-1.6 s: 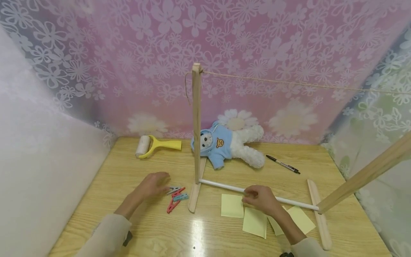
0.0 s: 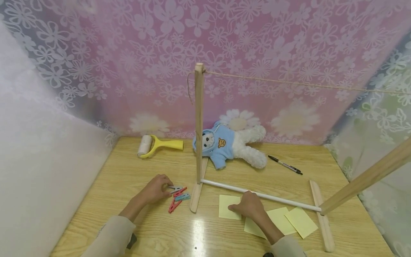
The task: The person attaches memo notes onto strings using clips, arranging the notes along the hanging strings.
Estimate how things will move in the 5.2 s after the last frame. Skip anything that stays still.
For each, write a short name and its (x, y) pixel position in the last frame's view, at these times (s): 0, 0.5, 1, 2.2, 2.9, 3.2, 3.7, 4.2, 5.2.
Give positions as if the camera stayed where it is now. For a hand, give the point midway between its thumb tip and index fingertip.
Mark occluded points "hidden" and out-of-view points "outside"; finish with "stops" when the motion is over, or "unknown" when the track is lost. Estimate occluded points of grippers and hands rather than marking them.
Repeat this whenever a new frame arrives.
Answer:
grey clothespin: (175, 189) (175, 189) (175, 189) (171, 163) (177, 132) (189, 106) (218, 76) (227, 69) (225, 77)
yellow memo note: (229, 207) (228, 206) (227, 204) (236, 174) (228, 147) (231, 128) (228, 111) (229, 100) (225, 98)
left hand: (177, 191) (177, 190) (176, 189) (176, 161) (183, 130) (192, 104) (225, 72) (239, 56) (235, 68)
right hand: (240, 207) (234, 208) (237, 207) (247, 181) (239, 158) (239, 142) (237, 125) (236, 114) (232, 112)

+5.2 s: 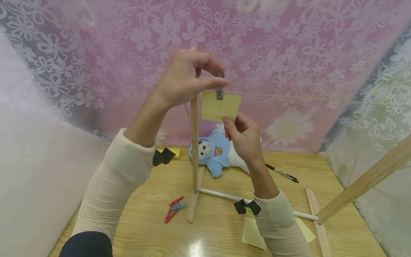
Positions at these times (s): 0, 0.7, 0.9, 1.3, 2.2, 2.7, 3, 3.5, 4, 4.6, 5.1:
red clothespin: (176, 201) (176, 201) (176, 201) (176, 201) (176, 201) (176, 201) (176, 201) (178, 199) (179, 198) (178, 194) (179, 190)
yellow memo note: (253, 233) (253, 233) (253, 233) (253, 233) (253, 233) (256, 232) (256, 232) (254, 226) (251, 216) (251, 207) (251, 193)
left hand: (229, 79) (231, 76) (230, 75) (218, 69) (177, 159) (183, 188) (183, 194) (183, 196) (186, 197) (186, 196) (187, 192)
right hand: (227, 120) (227, 124) (228, 125) (235, 135) (256, 199) (258, 222) (260, 227) (259, 219) (259, 214) (259, 209) (261, 200)

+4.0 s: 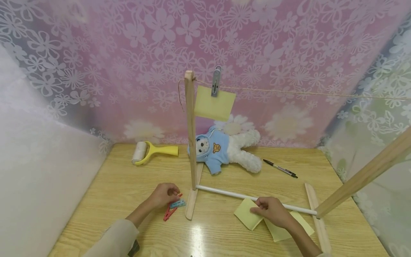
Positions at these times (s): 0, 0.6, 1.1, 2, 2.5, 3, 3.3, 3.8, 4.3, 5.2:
red clothespin: (176, 196) (175, 192) (176, 189) (165, 126) (191, 97) (234, 83) (255, 76) (257, 82) (255, 88) (253, 90)
yellow memo note: (249, 213) (248, 205) (249, 191) (251, 152) (256, 129) (257, 119) (257, 116) (257, 112) stops
left hand: (184, 195) (184, 194) (185, 190) (172, 125) (196, 97) unknown
right hand: (257, 210) (257, 205) (260, 196) (261, 161) (265, 140) (266, 131) (267, 127) (267, 122) (267, 121) (266, 125)

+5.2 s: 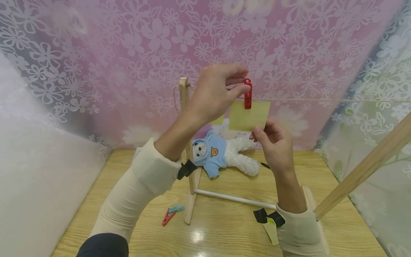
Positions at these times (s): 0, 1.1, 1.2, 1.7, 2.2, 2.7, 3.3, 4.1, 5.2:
left hand: (253, 81) (193, 146) (189, 152) (185, 187) (185, 206) (185, 208) (186, 207) stops
right hand: (258, 127) (267, 158) (268, 166) (269, 204) (271, 222) (268, 227) (282, 221) (294, 228) (299, 217)

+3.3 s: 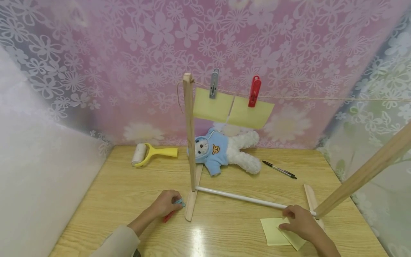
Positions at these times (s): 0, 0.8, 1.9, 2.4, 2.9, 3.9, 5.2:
light blue clothespin: (180, 203) (180, 203) (180, 201) (180, 200) (177, 195) (174, 141) (279, 94)
yellow memo note: (295, 237) (295, 236) (297, 227) (292, 217) (286, 199) (282, 175) (291, 138)
left hand: (187, 205) (187, 205) (187, 202) (187, 202) (185, 197) (179, 137) (286, 91)
right hand: (284, 220) (296, 227) (301, 216) (296, 208) (290, 197) (286, 179) (295, 146)

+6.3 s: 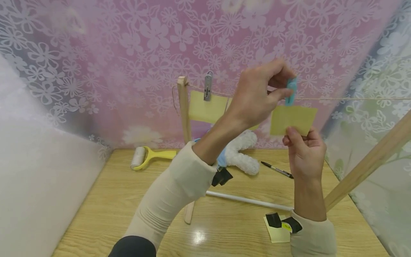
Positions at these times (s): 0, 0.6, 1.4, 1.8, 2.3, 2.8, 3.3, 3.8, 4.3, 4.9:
red clothespin: (167, 216) (167, 216) (167, 216) (167, 216) (167, 216) (167, 216) (168, 217) (168, 211) (168, 209) (166, 204)
left hand: (297, 89) (300, 95) (300, 90) (275, 100) (216, 160) (182, 189) (174, 206) (175, 214) (176, 212) (177, 206)
right hand: (295, 128) (293, 129) (292, 132) (291, 140) (284, 167) (282, 199) (285, 219) (287, 229) (285, 230) (290, 234)

